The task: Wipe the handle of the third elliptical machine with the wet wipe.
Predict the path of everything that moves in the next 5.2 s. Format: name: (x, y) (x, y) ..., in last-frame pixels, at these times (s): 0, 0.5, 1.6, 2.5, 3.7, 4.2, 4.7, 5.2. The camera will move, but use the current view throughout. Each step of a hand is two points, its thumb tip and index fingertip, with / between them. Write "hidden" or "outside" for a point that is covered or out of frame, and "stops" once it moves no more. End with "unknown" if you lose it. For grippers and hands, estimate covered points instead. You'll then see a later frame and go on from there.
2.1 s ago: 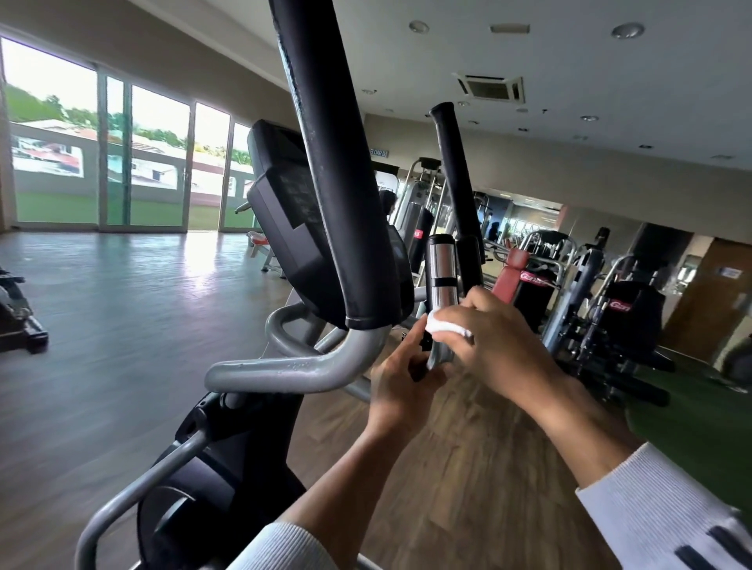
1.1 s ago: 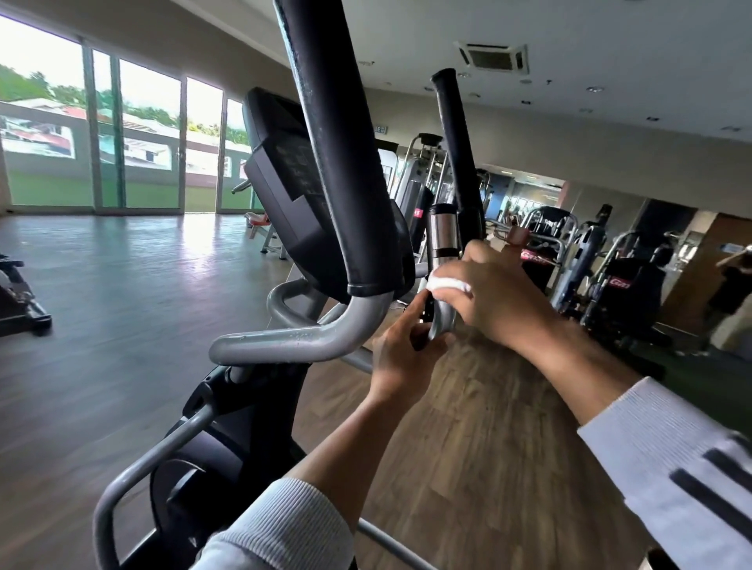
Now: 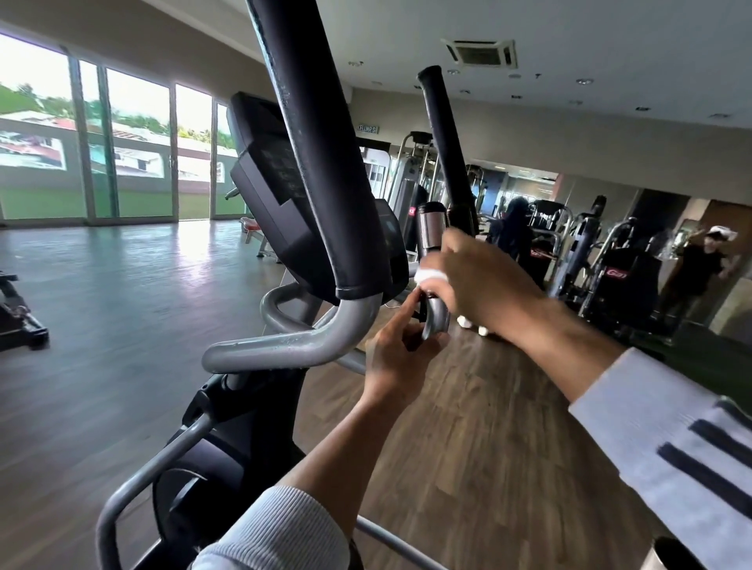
white wet wipe: (430, 277) (436, 277) (442, 266) (456, 390) outside outside outside outside
left hand: (443, 330)/(417, 281) (442, 332)/(417, 282) (440, 332)/(414, 280) (417, 429)/(385, 400) outside outside outside outside
right hand: (420, 276)/(425, 275) (424, 280)/(422, 272) (432, 266)/(429, 252) (448, 393)/(446, 367) outside outside outside outside

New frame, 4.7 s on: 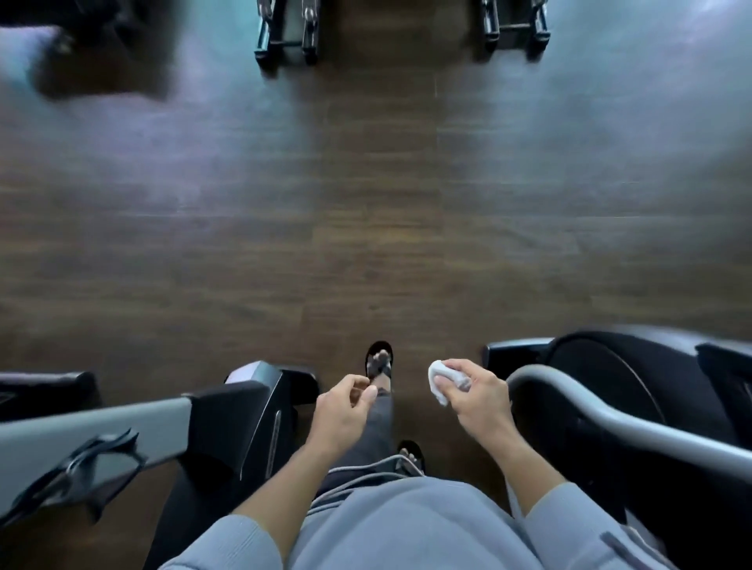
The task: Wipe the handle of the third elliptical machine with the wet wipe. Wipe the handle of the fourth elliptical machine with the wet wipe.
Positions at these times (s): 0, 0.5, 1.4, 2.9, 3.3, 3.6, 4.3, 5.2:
white wet wipe: (443, 378) (506, 199) (714, 41) outside outside outside outside hidden
left hand: (372, 387)/(371, 387) (438, 187)/(435, 189) (676, 26)/(675, 29) outside outside outside outside unknown
right hand: (439, 380)/(438, 368) (502, 201)/(502, 194) (708, 40)/(715, 35) outside outside outside outside unknown

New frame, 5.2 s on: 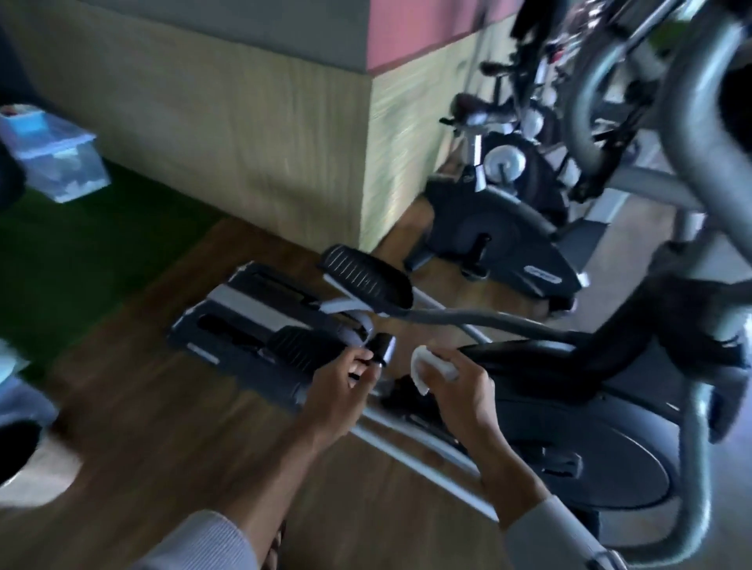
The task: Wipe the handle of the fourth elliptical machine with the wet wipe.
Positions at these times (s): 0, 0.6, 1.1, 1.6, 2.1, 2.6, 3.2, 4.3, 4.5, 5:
white wet wipe: (428, 365) (526, 86) outside (622, 1) outside (621, 1) outside outside (609, 14) outside
left hand: (379, 365)/(374, 359) (452, 123)/(460, 112) (575, 23)/outside (604, 46)/outside (600, 70)/outside (594, 71)/outside (597, 67)/outside (602, 70)/outside (597, 79)/outside (600, 79)/outside
right hand: (423, 363)/(428, 376) (513, 83)/(534, 63) outside (618, 12)/outside outside (622, 2)/outside outside outside (608, 17)/(596, 7) outside

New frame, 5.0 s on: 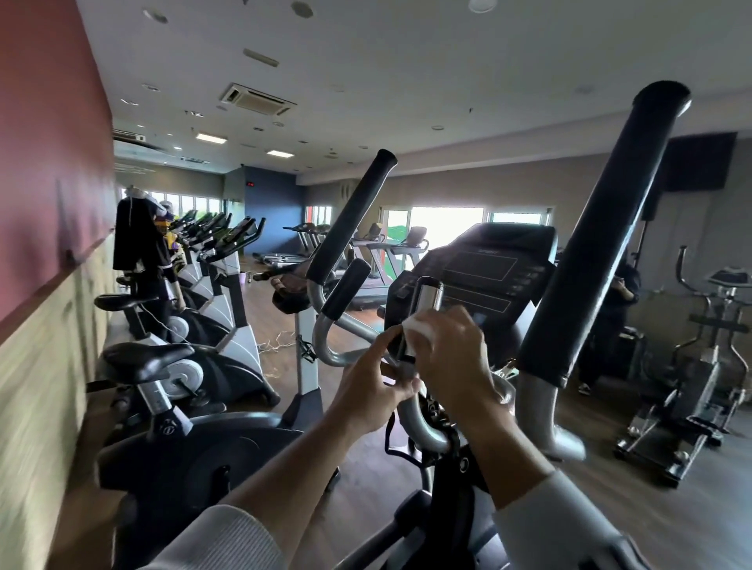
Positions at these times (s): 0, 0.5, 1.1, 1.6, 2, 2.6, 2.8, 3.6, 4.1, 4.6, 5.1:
white wet wipe: (417, 327) (443, 285) (419, 298) (428, 282) (414, 342) (446, 298) (433, 338) (409, 427) outside hidden hidden
left hand: (419, 387)/(405, 326) (421, 383)/(406, 326) (421, 383)/(402, 326) (424, 384)/(404, 328) (418, 388)/(407, 330) (419, 382)/(404, 330) (425, 383)/(409, 329) (387, 490)/(371, 441) outside unknown
right hand: (415, 327)/(407, 326) (438, 286)/(438, 275) (414, 295)/(413, 290) (424, 281)/(423, 278) (412, 344)/(404, 335) (439, 290)/(446, 290) (425, 332)/(434, 329) (402, 420)/(411, 409) outside unknown

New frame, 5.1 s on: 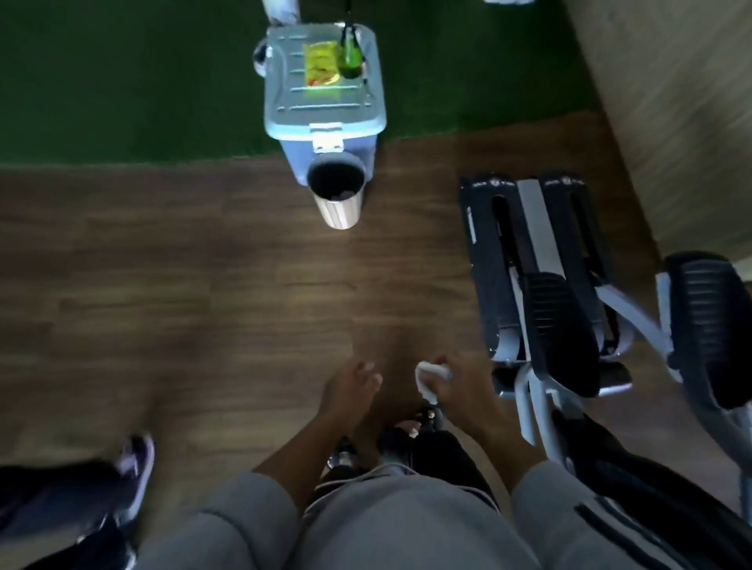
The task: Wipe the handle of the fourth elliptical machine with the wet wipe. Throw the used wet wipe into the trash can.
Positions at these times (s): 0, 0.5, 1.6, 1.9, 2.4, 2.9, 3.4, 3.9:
white wet wipe: (429, 377) (321, 366) (158, 151) (174, 116) (213, 24) (256, 28) (274, 59) (297, 36)
left hand: (378, 377)/(374, 372) (263, 376)/(259, 372) (124, 174)/(125, 174) (124, 106)/(129, 117) (177, 3)/(177, 5) (257, 0)/(262, 11) (279, 27)/(284, 36) (286, 26)/(292, 34)
right hand: (425, 370)/(431, 383) (313, 362)/(321, 375) (146, 140)/(154, 152) (161, 107)/(175, 120) (208, 10)/(213, 16) (260, 26)/(261, 32) (273, 60)/(277, 70) (286, 59)/(275, 65)

